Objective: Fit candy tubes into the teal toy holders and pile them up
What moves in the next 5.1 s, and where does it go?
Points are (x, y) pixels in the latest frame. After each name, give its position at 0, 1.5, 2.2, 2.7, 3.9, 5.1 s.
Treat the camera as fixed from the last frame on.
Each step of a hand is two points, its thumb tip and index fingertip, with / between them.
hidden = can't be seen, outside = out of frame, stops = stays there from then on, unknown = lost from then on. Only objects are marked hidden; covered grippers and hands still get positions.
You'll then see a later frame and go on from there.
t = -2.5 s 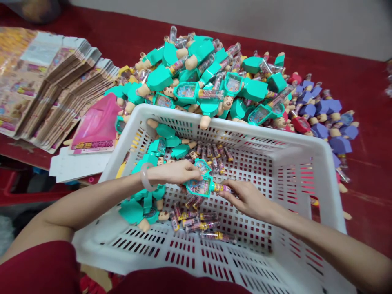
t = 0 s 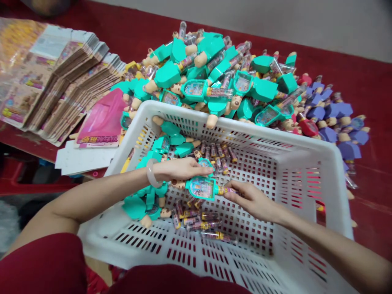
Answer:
teal toy holder: (202, 188) (213, 172) (211, 164) (209, 165) (209, 163) (213, 175)
clear candy tube with yellow cap: (227, 191) (236, 177) (239, 166) (237, 171) (231, 172) (235, 187)
left hand: (214, 175)/(197, 183) (210, 183)/(200, 175) (209, 173)/(200, 172) (207, 173)/(201, 172) (200, 164)/(204, 156) (196, 162)/(199, 164)
right hand: (225, 193)/(229, 198) (238, 180)/(234, 184) (243, 174)/(243, 160) (242, 178)/(241, 169) (235, 174)/(233, 181) (226, 195)/(236, 197)

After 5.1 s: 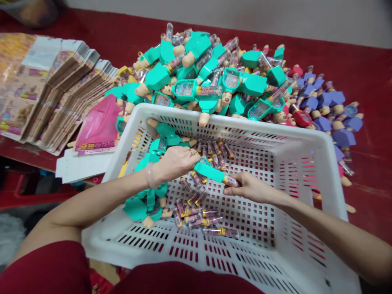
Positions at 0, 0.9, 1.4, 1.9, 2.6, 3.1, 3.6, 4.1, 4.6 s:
teal toy holder: (209, 171) (162, 152) (181, 144) (180, 151) (190, 142) (184, 142) (195, 146) (181, 147) (178, 157)
clear candy tube with yellow cap: (232, 181) (201, 180) (214, 173) (206, 174) (212, 165) (217, 165) (234, 181) (224, 182) (225, 189)
right hand: (223, 190)/(233, 192) (181, 191)/(196, 189) (206, 179)/(208, 160) (207, 165)/(193, 168) (201, 170)/(200, 168) (208, 172)/(210, 157) (217, 173)/(217, 171) (219, 192)/(218, 174) (218, 198)/(219, 181)

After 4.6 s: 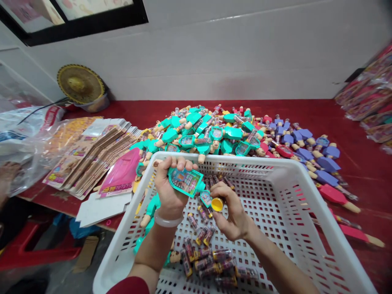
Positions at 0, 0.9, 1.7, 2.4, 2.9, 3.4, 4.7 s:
teal toy holder: (185, 180) (183, 176) (194, 183) (193, 176) (191, 174) (189, 176) (185, 174)
clear candy tube with yellow cap: (217, 205) (208, 202) (214, 202) (211, 192) (208, 190) (205, 194) (206, 190)
left hand: (172, 157)/(173, 169) (170, 154)/(171, 164) (187, 157)/(188, 168) (188, 154)/(189, 163) (186, 151)/(186, 161) (184, 153)/(183, 165) (181, 153)/(182, 163)
right hand: (215, 214)/(211, 198) (210, 210)/(203, 197) (206, 203)/(208, 189) (204, 193)/(206, 186) (200, 190)/(202, 181) (200, 189)/(194, 193) (199, 188)/(196, 187)

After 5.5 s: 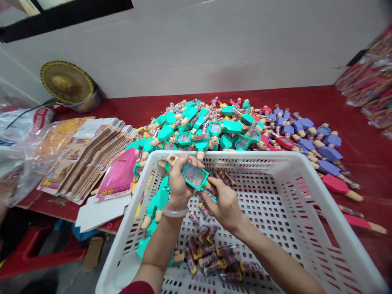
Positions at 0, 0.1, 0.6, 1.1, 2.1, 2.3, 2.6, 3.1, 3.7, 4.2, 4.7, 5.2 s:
teal toy holder: (194, 176) (197, 177) (197, 179) (200, 177) (195, 176) (195, 175) (194, 178) (192, 174) (189, 173) (183, 171) stops
clear candy tube with yellow cap: (211, 190) (213, 191) (213, 196) (216, 190) (212, 189) (212, 192) (212, 199) (210, 189) (211, 193) (206, 188) (206, 186) (208, 186)
left hand: (187, 155)/(190, 164) (189, 155)/(192, 165) (191, 156)/(193, 167) (192, 156)/(195, 165) (188, 153)/(189, 162) (189, 154)/(191, 164) (189, 155)/(189, 166) (185, 153)/(188, 163) (182, 151)/(181, 159) (174, 150)/(174, 158) (169, 150)/(171, 160) (169, 153)/(172, 162)
right hand: (204, 191)/(206, 180) (205, 192)/(207, 182) (207, 186)/(205, 192) (209, 190)/(211, 182) (205, 192)/(208, 180) (205, 193)/(204, 185) (210, 185)/(205, 201) (204, 193)/(203, 184) (210, 181)/(198, 192) (215, 189)/(207, 186) (211, 200)/(206, 183) (209, 196)/(212, 183)

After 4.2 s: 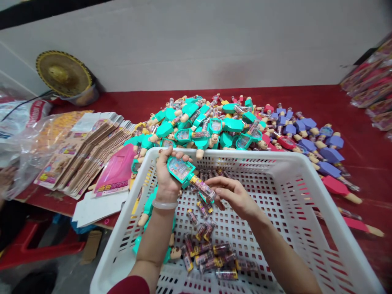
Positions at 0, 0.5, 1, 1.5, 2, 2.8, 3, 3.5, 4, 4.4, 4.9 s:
teal toy holder: (181, 170) (177, 170) (178, 172) (181, 173) (181, 176) (185, 179) (188, 175) (188, 178) (200, 180) (193, 188) hidden
clear candy tube with yellow cap: (204, 188) (204, 186) (206, 185) (207, 186) (204, 193) (206, 200) (208, 191) (209, 197) (210, 198) (209, 196) (214, 190)
left hand: (172, 147)/(172, 156) (167, 148)/(169, 158) (167, 150)/(169, 160) (170, 151)/(173, 162) (172, 152)/(174, 163) (180, 153)/(181, 165) (182, 152)/(185, 163) (180, 153)/(182, 165) (203, 154)/(203, 168) (198, 160)/(196, 170) unknown
right hand: (214, 189)/(205, 185) (209, 200)/(204, 182) (207, 195)/(210, 183) (209, 193)/(210, 189) (210, 187)/(205, 204) (206, 187)/(195, 199) (200, 195)/(202, 183) (209, 185)/(207, 198) (201, 206)/(206, 201) (206, 197)/(211, 201) (206, 193)/(209, 194)

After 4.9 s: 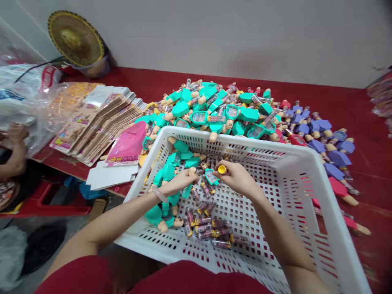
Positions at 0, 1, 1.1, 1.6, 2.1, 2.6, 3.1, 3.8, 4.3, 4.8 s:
clear candy tube with yellow cap: (222, 170) (237, 183) (237, 186) (231, 204) (231, 217) (227, 214) (225, 207) (219, 177) (211, 148) (203, 118)
teal toy holder: (211, 176) (214, 181) (213, 181) (217, 199) (218, 212) (207, 206) (206, 203) (196, 177) (202, 111) (202, 111)
right hand: (215, 172)/(217, 174) (233, 186)/(237, 189) (234, 187)/(238, 190) (235, 198)/(233, 199) (229, 220)/(235, 221) (226, 211)/(223, 206) (226, 205)/(223, 198) (233, 188)/(232, 184) (225, 177)/(223, 177) (228, 180)/(227, 180)

